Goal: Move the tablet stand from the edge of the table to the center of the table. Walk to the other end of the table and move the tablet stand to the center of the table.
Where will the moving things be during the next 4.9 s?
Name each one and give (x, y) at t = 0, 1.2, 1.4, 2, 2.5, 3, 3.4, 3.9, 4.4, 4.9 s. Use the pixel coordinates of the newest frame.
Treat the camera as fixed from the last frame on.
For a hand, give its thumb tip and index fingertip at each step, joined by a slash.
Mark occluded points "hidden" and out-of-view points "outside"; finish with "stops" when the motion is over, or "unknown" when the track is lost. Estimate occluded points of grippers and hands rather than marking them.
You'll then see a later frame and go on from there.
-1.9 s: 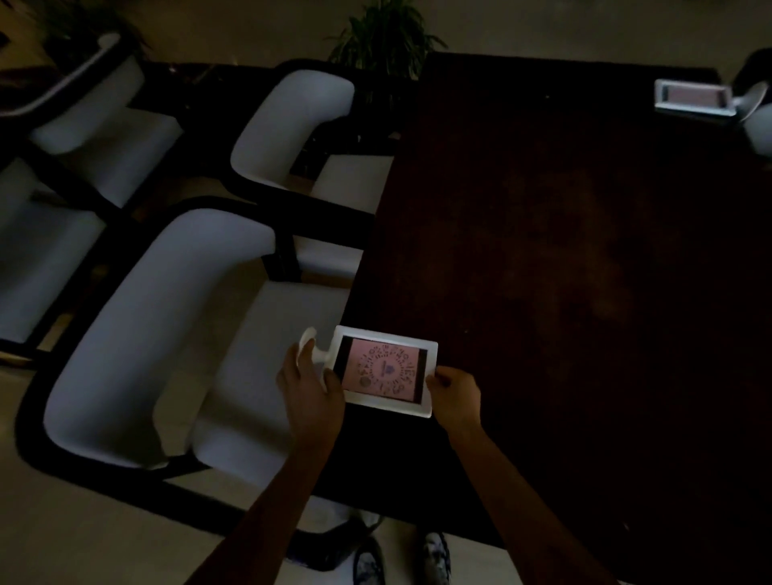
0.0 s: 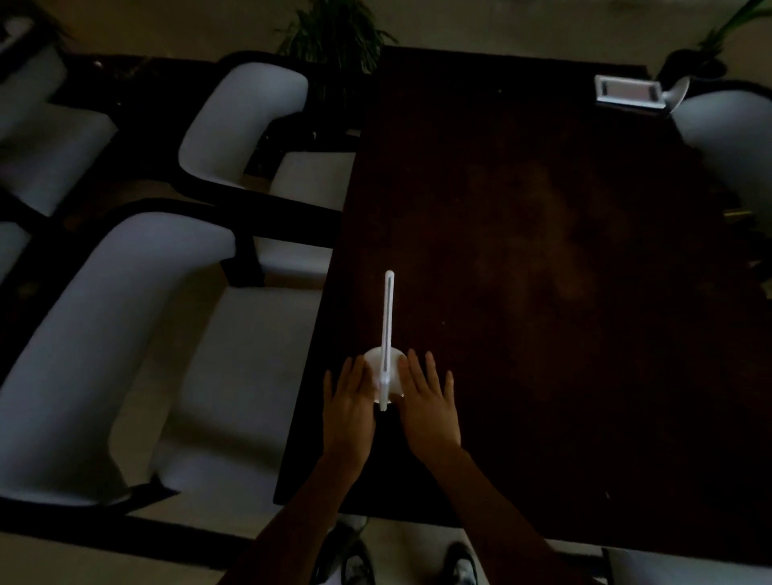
white tablet stand with patterned pink card: (386, 341) (582, 358) (598, 361) (605, 361) (608, 361) (601, 351) stops
left hand: (368, 411)/(365, 374) (562, 406)/(557, 373) (576, 411)/(570, 378) (581, 415)/(576, 388) (582, 398)/(582, 375) (595, 411)/(586, 401) (746, 536)/(717, 535) outside unknown
right hand: (392, 397)/(403, 351) (579, 407)/(589, 364) (596, 412)/(604, 368) (603, 409)/(611, 368) (607, 406)/(612, 368) (681, 437)/(679, 399) outside outside unknown

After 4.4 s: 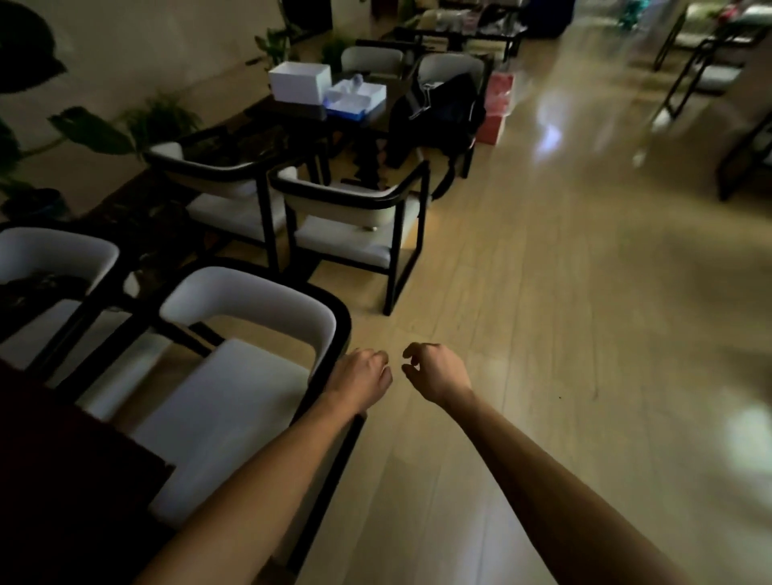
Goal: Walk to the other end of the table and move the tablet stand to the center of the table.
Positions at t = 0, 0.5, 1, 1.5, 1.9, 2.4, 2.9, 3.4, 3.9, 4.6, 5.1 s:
left hand: (388, 361)/(384, 359) (399, 263)/(400, 262) (364, 199)/(363, 203) (305, 174)/(303, 177) (234, 173)/(235, 180) (154, 181)/(151, 182) (69, 175)/(69, 181) outside outside outside outside
right hand: (403, 363)/(403, 351) (412, 265)/(410, 260) (379, 196)/(375, 195) (316, 166)/(315, 171) (246, 167)/(246, 173) (167, 165)/(158, 171) (73, 164)/(75, 172) outside outside outside outside

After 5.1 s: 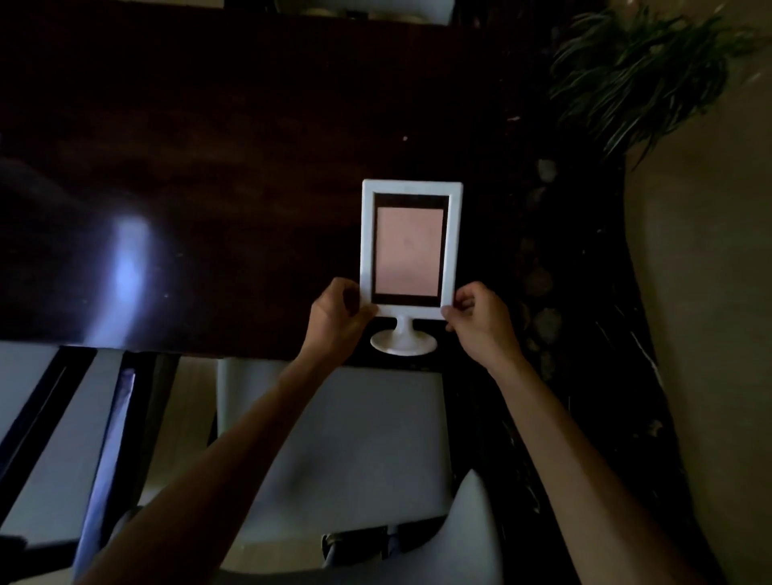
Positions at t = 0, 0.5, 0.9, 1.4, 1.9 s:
white tablet stand with plain pink card: (409, 258) (405, 293) (411, 296) (410, 250) (416, 181)
left hand: (371, 304)/(358, 294) (372, 309)/(360, 295) (373, 348)/(365, 321) (389, 320)/(383, 281) (399, 259)/(388, 224)
right hand: (444, 305)/(451, 299) (438, 313)/(440, 304) (423, 351)/(435, 326) (389, 322)/(409, 282) (397, 259)/(413, 225)

